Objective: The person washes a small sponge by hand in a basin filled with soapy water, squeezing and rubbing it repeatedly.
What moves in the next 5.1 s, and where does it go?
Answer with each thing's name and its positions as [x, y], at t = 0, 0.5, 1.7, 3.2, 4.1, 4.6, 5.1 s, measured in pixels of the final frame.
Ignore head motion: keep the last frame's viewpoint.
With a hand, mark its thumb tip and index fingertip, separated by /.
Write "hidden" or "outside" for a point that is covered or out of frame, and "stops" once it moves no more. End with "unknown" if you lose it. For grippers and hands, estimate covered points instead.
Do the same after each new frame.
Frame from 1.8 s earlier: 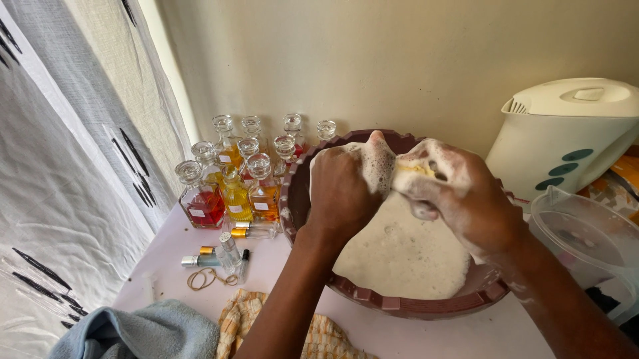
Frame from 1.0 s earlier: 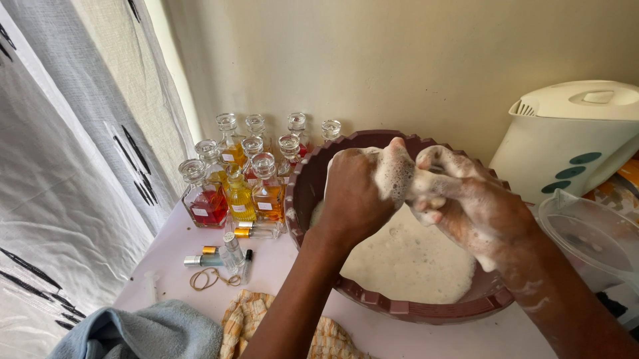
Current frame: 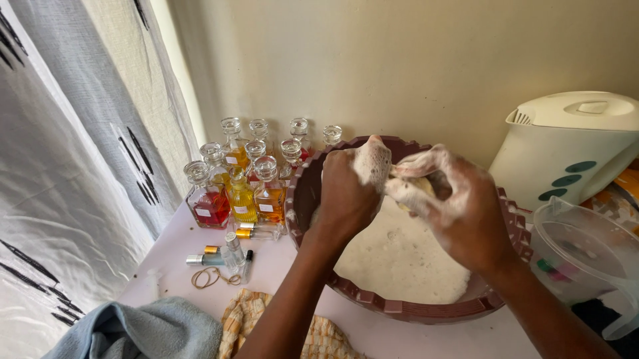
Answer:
yellow and green sponge: [417, 187] [419, 182] [408, 188] [413, 193] [413, 200] [403, 192] [471, 218]
left hand: [381, 144]/[363, 183] [383, 182]/[376, 188] [406, 160]/[385, 180] [408, 184]/[387, 185] [411, 228]/[388, 223] [380, 175]/[375, 169] [388, 172]/[386, 151]
right hand: [398, 189]/[405, 176] [420, 184]/[423, 167] [401, 196]/[402, 177] [408, 210]/[401, 195] [411, 205]/[403, 202] [403, 201]/[399, 197] [463, 161]/[476, 205]

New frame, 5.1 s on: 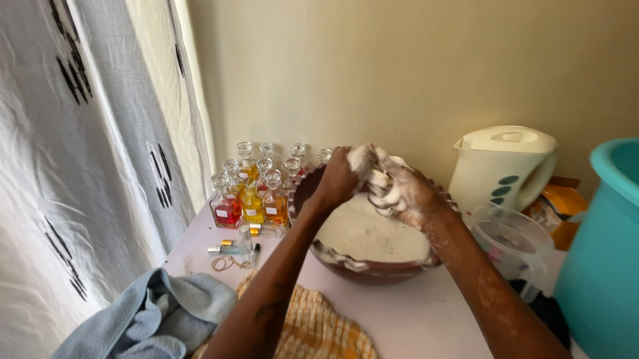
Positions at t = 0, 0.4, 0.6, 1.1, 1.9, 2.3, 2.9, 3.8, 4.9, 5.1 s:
yellow and green sponge: [382, 183] [373, 153] [359, 157] [363, 166] [360, 158] [378, 168] [371, 165] [374, 173] [364, 167] [361, 168]
left hand: [356, 180]/[354, 164] [354, 186]/[352, 174] [356, 186]/[355, 176] [352, 177]/[351, 175] [348, 167]/[355, 170] [358, 160]/[346, 169] [349, 177]/[352, 170] [344, 178]/[347, 165] [347, 168]/[344, 166] [346, 178]/[336, 187]
right hand: [375, 152]/[385, 177] [355, 166]/[359, 148] [357, 159]/[354, 151] [350, 178]/[352, 157] [357, 174]/[358, 151] [373, 169]/[375, 166] [362, 168]/[365, 161] [356, 173]/[364, 170] [357, 177]/[366, 154] [363, 170]/[365, 160]

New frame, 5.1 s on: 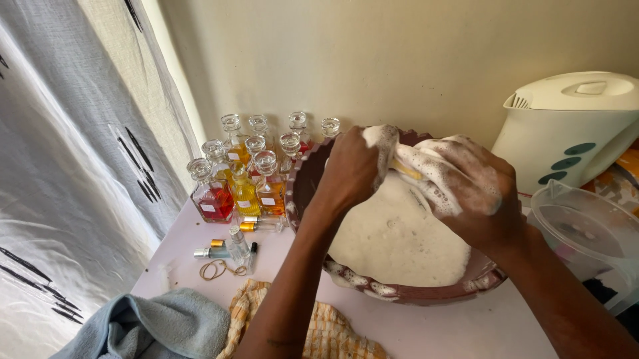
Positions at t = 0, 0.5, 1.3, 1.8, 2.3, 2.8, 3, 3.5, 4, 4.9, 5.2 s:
yellow and green sponge: [407, 169] [439, 151] [397, 166] [411, 155] [423, 175] [421, 162] [418, 151] [417, 157] [433, 169] [342, 190] [343, 193]
small gold bottle cap: hidden hidden hidden hidden [373, 129] [394, 132] [390, 131] [392, 147] [392, 160] [340, 87] [336, 83]
left hand: [372, 165]/[359, 178] [375, 121]/[354, 160] [356, 115]/[364, 122] [404, 132]/[401, 144] [382, 141]/[368, 128] [417, 179]/[393, 134] [413, 170]/[393, 134] [390, 181]/[393, 158] [415, 186]/[399, 174] [362, 83]/[354, 93] [352, 84]/[343, 90]
right hand: [411, 170]/[416, 155] [439, 162]/[431, 155] [385, 160]/[383, 141] [405, 161]/[405, 146] [415, 175]/[412, 157] [427, 180]/[413, 134] [424, 161]/[420, 128] [421, 178]/[417, 156] [444, 169]/[438, 165] [345, 194]/[339, 188] [348, 192]/[338, 193]

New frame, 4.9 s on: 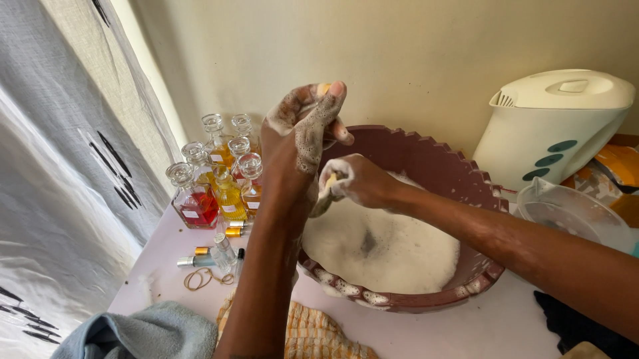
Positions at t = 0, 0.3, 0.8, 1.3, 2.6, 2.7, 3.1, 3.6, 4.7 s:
yellow and green sponge: [329, 191] [329, 194] [393, 264] [401, 255] [401, 131] [397, 145] [405, 136] [406, 133] [406, 125]
small gold bottle cap: [323, 90] [319, 87] [331, 91] [340, 90] hidden hidden hidden hidden hidden
left hand: [346, 87]/[338, 95] [337, 88]/[327, 94] [344, 94]/[340, 96] [324, 84]/[352, 86] [400, 141]/[394, 126] [359, 152]/[386, 147] [403, 157]/[408, 145] [393, 141]/[403, 127] [383, 141]/[391, 128]
right hand: [331, 195]/[325, 189] [335, 193]/[324, 194] [407, 265]/[402, 282] [408, 261]/[399, 273] [411, 139]/[416, 122] [420, 136]/[422, 120] [413, 139]/[424, 124] [407, 143]/[403, 132] [417, 161]/[417, 151]

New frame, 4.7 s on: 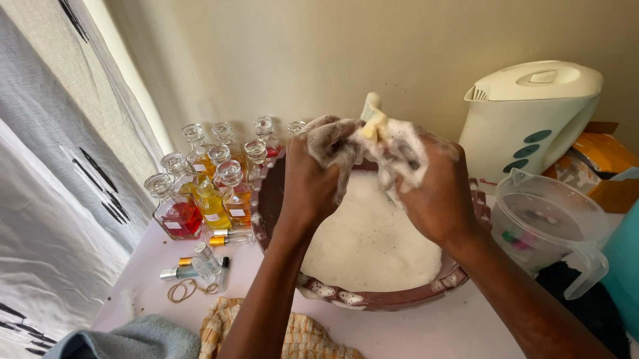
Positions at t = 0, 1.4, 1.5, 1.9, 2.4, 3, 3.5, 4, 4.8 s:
yellow and green sponge: [374, 124] [384, 133] [392, 127] [394, 129] [401, 139] [400, 136] [397, 133] [401, 132] [406, 136]
left hand: [354, 141]/[361, 128] [372, 145]/[379, 151] [381, 140]/[390, 135] [382, 153]/[382, 137] [384, 163]/[395, 144] [384, 164]/[392, 152] [380, 159]/[399, 160] [389, 149]/[402, 150] [390, 150]/[400, 151]
right hand: [387, 159]/[387, 148] [386, 148]/[393, 140] [393, 142]/[402, 139] [402, 145]/[397, 145] [401, 125]/[391, 131] [408, 125]/[399, 134] [405, 139]/[402, 146] [402, 135]/[395, 137] [416, 143]/[402, 139]

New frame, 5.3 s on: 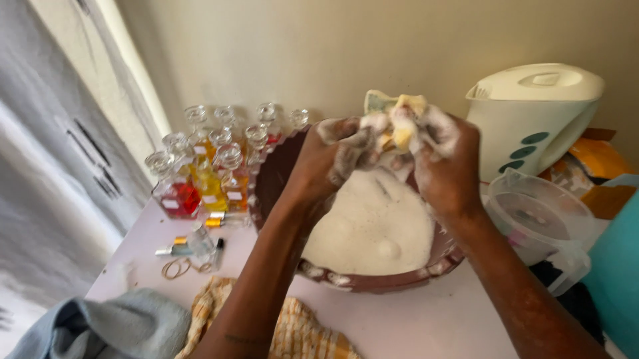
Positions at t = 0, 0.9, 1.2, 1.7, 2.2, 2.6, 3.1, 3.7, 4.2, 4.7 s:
yellow and green sponge: [397, 120] [377, 130] [380, 138] [394, 129] [387, 136] [402, 132] [403, 132] [401, 116] [383, 119] [399, 114]
left hand: [381, 129]/[387, 132] [367, 124]/[326, 122] [366, 115]/[351, 124] [369, 136]/[381, 125] [366, 123]/[386, 136] [389, 154]/[395, 144] [394, 156]/[394, 138] [400, 138]/[393, 134] [386, 112]/[391, 118] [393, 132]/[401, 124]
right hand: [399, 110]/[395, 125] [390, 128]/[393, 114] [375, 149]/[381, 117] [405, 116]/[425, 87] [382, 139]/[388, 116] [414, 124]/[411, 113] [405, 129]/[406, 116] [399, 119]/[406, 112] [376, 129]/[385, 108] [402, 124]/[399, 114]

